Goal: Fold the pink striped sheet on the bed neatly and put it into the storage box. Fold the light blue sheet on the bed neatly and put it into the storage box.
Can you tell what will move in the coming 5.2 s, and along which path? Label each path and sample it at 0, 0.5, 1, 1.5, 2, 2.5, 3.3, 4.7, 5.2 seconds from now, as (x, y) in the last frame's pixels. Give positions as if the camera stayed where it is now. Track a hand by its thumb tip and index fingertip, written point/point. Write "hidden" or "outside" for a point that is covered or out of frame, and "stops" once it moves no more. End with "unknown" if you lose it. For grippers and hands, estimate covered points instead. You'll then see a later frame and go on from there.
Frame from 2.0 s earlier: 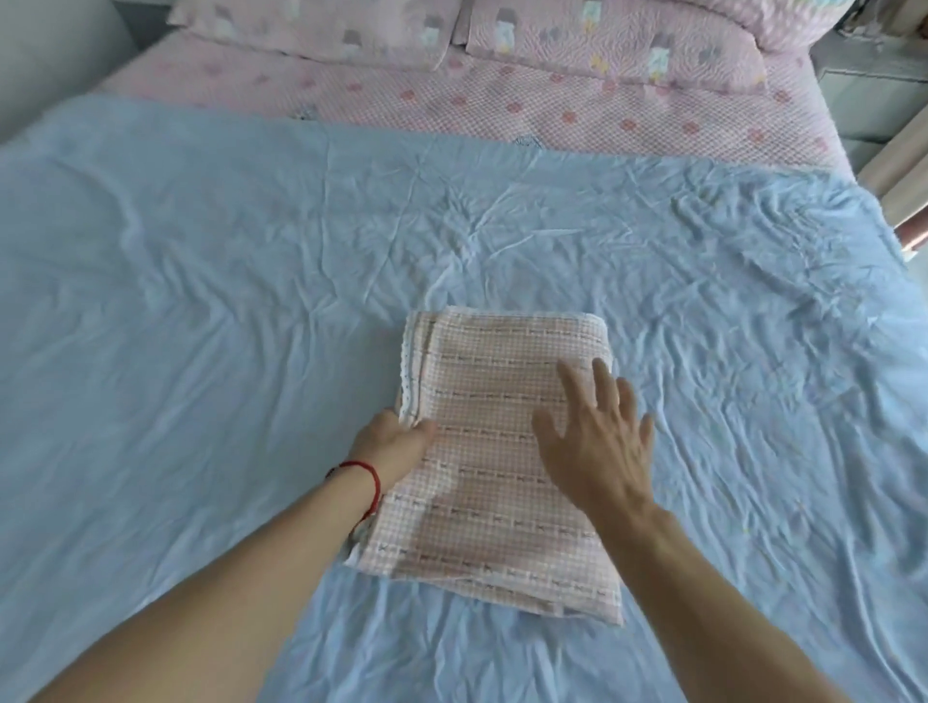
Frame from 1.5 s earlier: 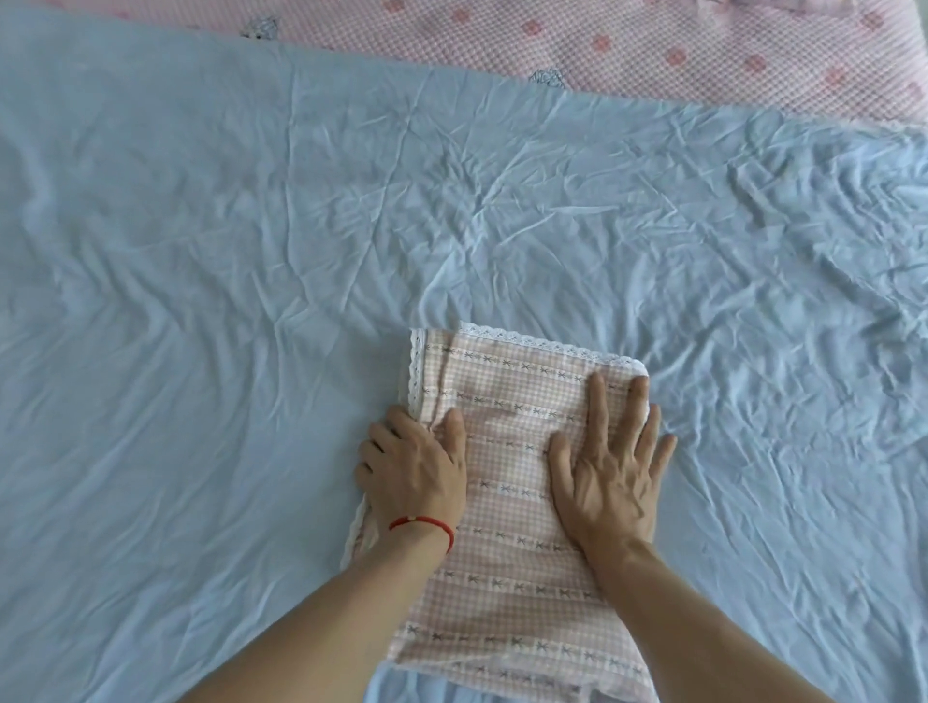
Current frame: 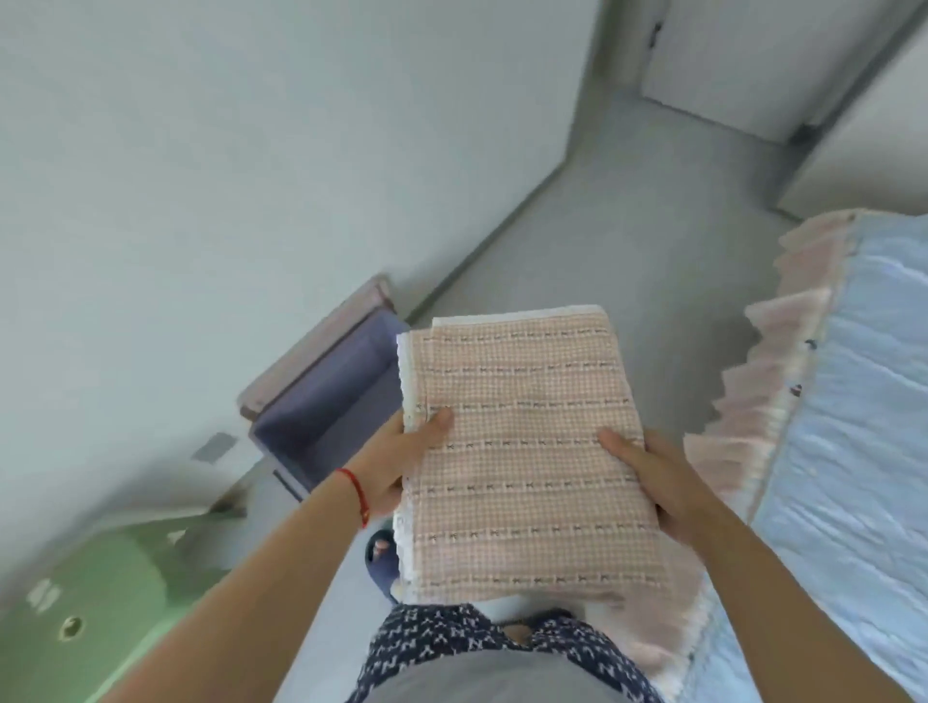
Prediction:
pink striped sheet: (519, 457) (339, 399) (330, 409) (358, 437) (359, 449) (363, 453) (323, 444) stops
left hand: (449, 422)/(456, 410) (266, 393)/(276, 394) (289, 431)/(286, 429) (317, 449)/(318, 452) (353, 468)/(327, 447) (332, 466)/(324, 444) (296, 243)/(303, 211) outside outside
right hand: (598, 433)/(587, 431) (374, 350)/(380, 348) (334, 362)/(343, 363) (365, 409)/(373, 407) (375, 436)/(379, 420) (391, 460)/(364, 425) (367, 227)/(347, 201) outside outside

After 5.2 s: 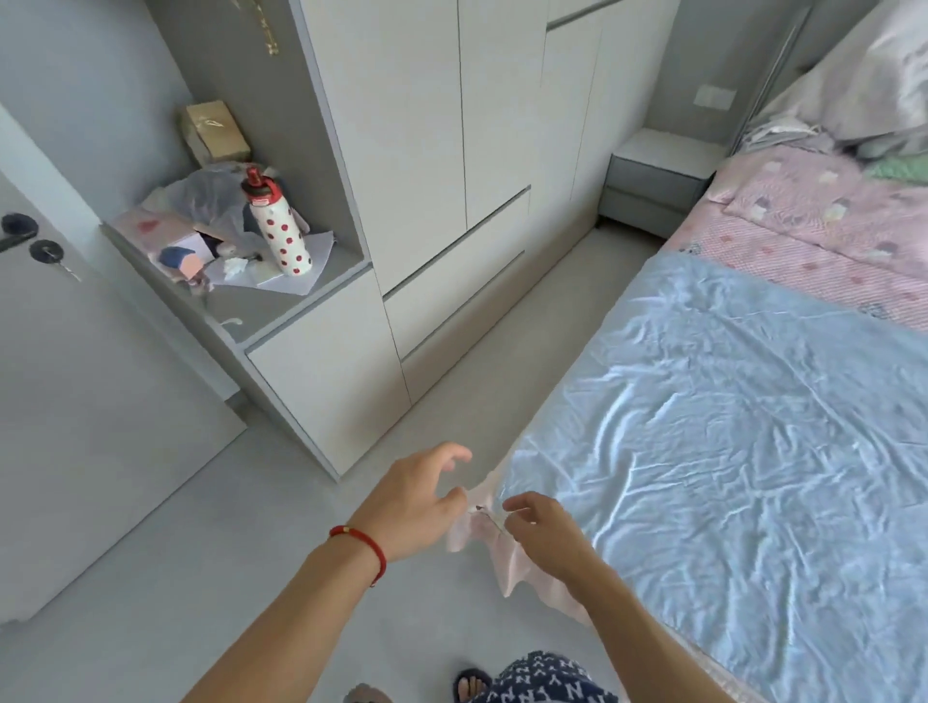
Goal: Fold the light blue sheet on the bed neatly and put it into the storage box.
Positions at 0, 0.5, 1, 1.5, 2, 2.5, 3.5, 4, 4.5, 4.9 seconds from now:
light blue sheet: (768, 464) (768, 464) (768, 464) (768, 464) (768, 464) (768, 464) (890, 497) (871, 539) outside outside
left hand: (459, 488)/(472, 455) (472, 291)/(489, 282) (561, 216)/(578, 199) (649, 207)/(653, 203) (677, 243)/(681, 248) (681, 256)/(679, 258) (637, 343)/(643, 350) (584, 397)/(587, 409) (687, 512)/(725, 529) outside
right hand: (514, 522)/(504, 509) (518, 331)/(516, 323) (588, 230)/(590, 223) (699, 186)/(697, 180) (716, 200)/(713, 201) (703, 225)/(702, 224) (643, 326)/(650, 326) (577, 447)/(586, 443) (668, 603)/(701, 593) outside

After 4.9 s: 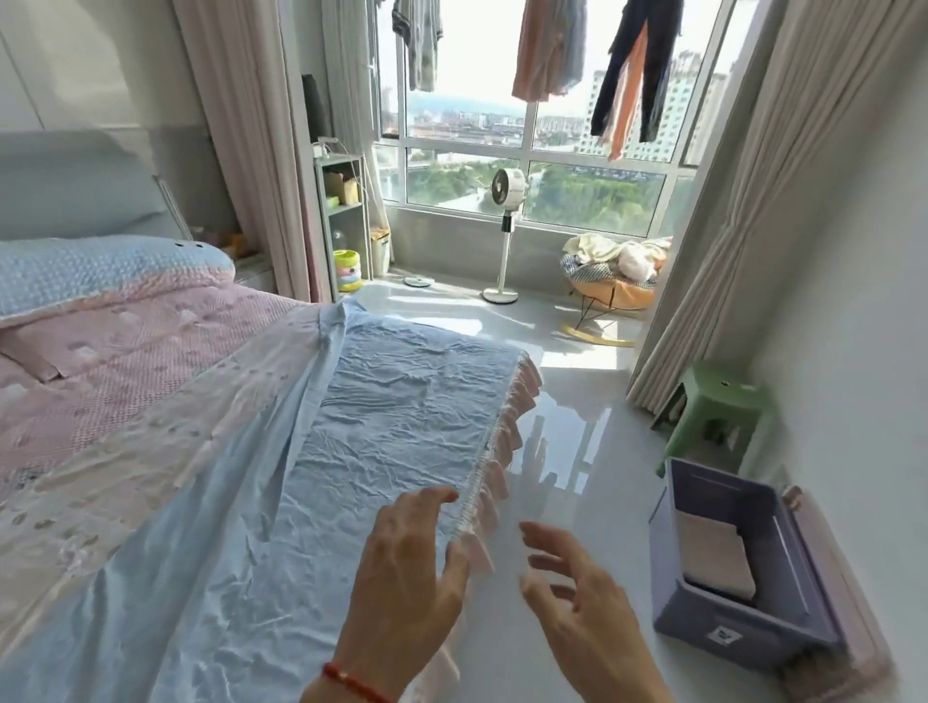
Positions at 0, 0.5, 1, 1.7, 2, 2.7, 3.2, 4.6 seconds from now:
light blue sheet: (304, 500) (304, 500) (304, 500) (304, 500) (304, 500) (304, 500) (369, 327) (415, 310)
left hand: (455, 544)/(460, 496) (560, 322)/(559, 305) (555, 258)/(548, 251) (516, 235)/(508, 228) (498, 222)/(486, 217) (411, 248)/(398, 247) (363, 270)/(351, 277) (448, 306)/(451, 303)
right hand: (520, 576)/(516, 526) (579, 318)/(580, 294) (576, 259)/(570, 248) (531, 240)/(523, 238) (506, 225)/(499, 224) (407, 262)/(402, 266) (342, 296)/(336, 302) (461, 299)/(456, 294)

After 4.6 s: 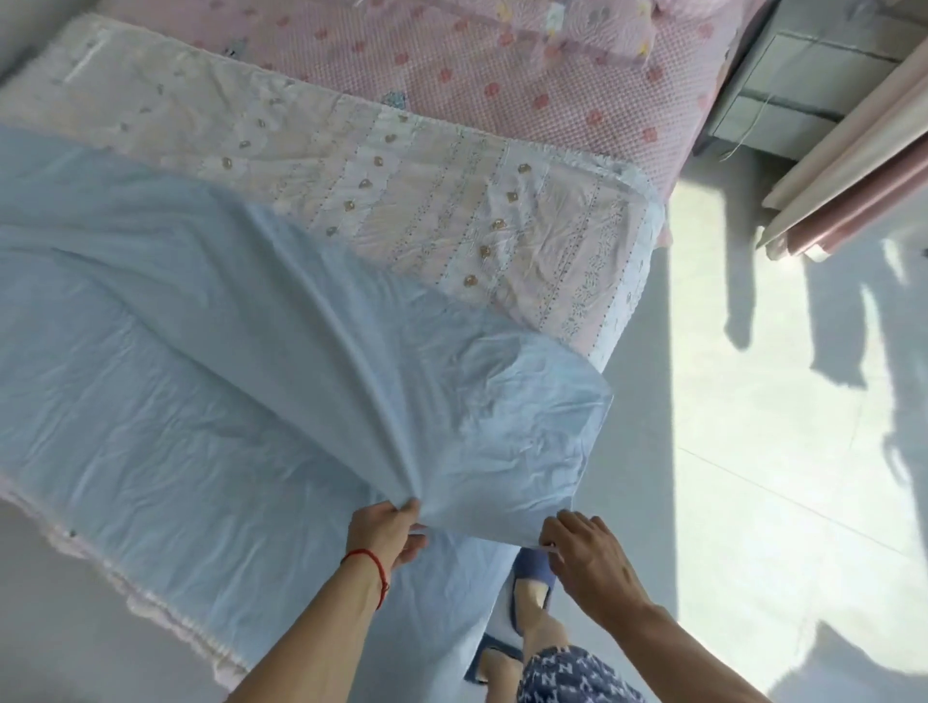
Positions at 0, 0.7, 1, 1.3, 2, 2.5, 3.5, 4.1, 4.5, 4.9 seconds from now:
light blue sheet: (232, 377) (236, 472) (278, 491) (313, 490) (316, 493) (281, 497) (196, 394) (148, 382) (123, 380) (114, 397)
left hand: (418, 501)/(419, 514) (375, 636)/(364, 652) (356, 676)/(346, 699) (362, 661)/(357, 680) outside outside (238, 469)/(201, 441) (138, 438)/(124, 427) (109, 411)/(106, 403) (55, 477)/(55, 475)
right hand: (561, 569)/(553, 551) outside outside outside outside outside (331, 578)/(348, 525) (192, 519)/(208, 491) (165, 491)/(156, 492) (149, 547)/(141, 554)

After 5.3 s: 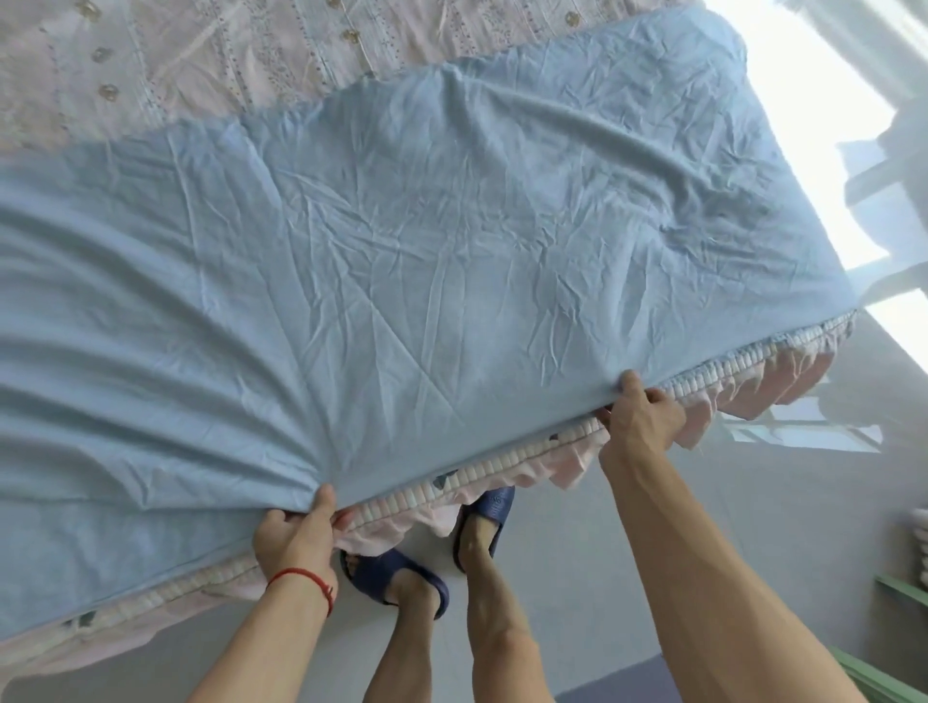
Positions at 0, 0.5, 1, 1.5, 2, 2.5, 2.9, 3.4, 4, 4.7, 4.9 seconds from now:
light blue sheet: (312, 319) (292, 321) (279, 317) (221, 321) (206, 323) (25, 390) outside outside outside outside outside
left hand: (329, 489)/(322, 505) (343, 498)/(335, 507) (80, 494)/outside (82, 507)/(3, 450) (43, 522)/(10, 451) outside outside outside outside outside outside
right hand: (626, 372)/(622, 396) (605, 385)/(651, 386) (173, 451)/(157, 380) (225, 436)/(205, 385) (218, 463)/(204, 388) outside outside (46, 599)/(31, 607) outside outside outside

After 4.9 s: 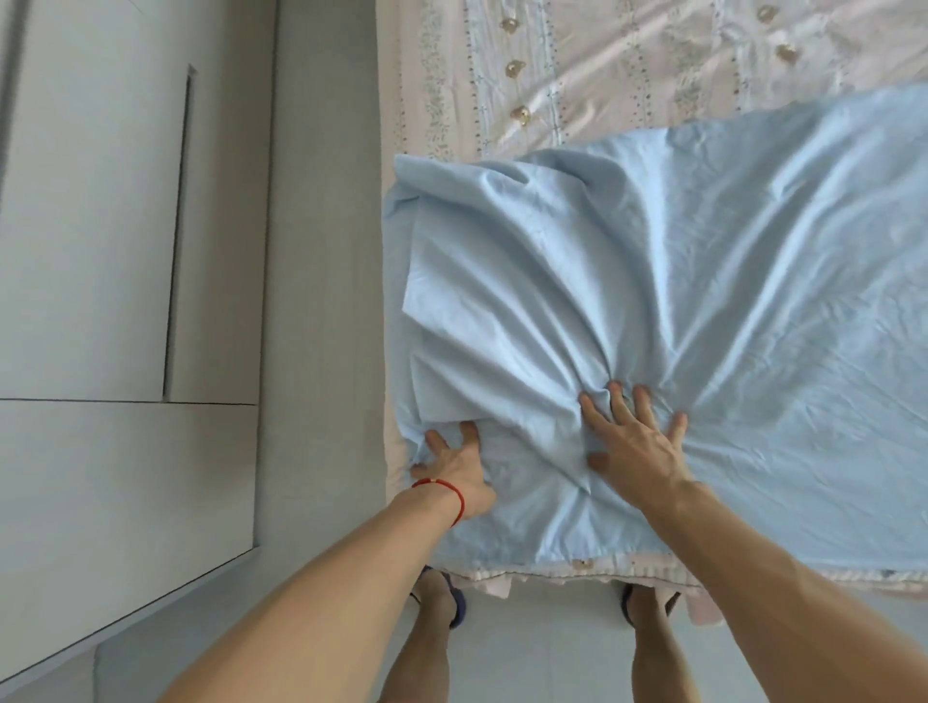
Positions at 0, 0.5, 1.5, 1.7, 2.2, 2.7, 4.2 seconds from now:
light blue sheet: (768, 341) (741, 351) (812, 392) (832, 400) (915, 403) outside outside
left hand: (491, 486)/(470, 414) (437, 559)/(439, 478) (388, 529)/(388, 523) (392, 534)/(392, 527) (328, 525)/(333, 506) (390, 238)/(360, 225) (284, 63)/(282, 61)
right hand: (593, 452)/(588, 389) (589, 455)/(581, 391) (510, 526)/(498, 556) (511, 547)/(501, 565) (500, 533)/(520, 551) (468, 519)/(470, 528) (406, 698)/(346, 687)

